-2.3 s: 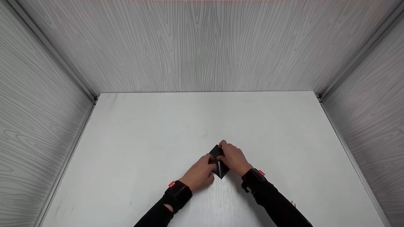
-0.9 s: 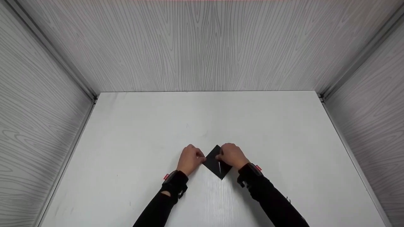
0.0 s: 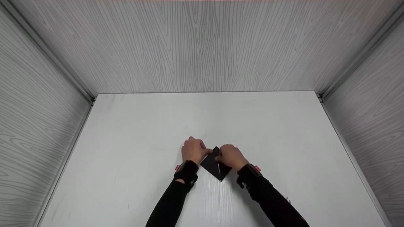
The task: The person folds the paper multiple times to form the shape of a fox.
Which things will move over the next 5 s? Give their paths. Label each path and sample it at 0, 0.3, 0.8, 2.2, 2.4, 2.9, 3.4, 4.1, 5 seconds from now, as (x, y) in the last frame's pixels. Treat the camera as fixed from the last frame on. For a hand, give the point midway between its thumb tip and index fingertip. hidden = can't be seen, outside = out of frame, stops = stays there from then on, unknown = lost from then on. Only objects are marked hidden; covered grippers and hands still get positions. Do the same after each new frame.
left hand: (206, 149) (209, 145) (209, 145) (196, 159) (197, 158) (204, 151) (209, 144) (200, 156) (196, 159)

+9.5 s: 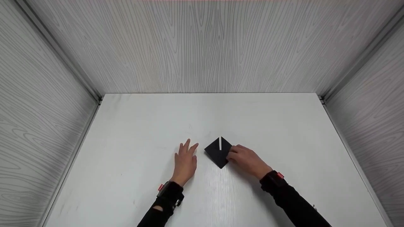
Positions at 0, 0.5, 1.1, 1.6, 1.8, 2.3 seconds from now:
left hand: (193, 147) (205, 150) (210, 154) (213, 155) (214, 157) unknown

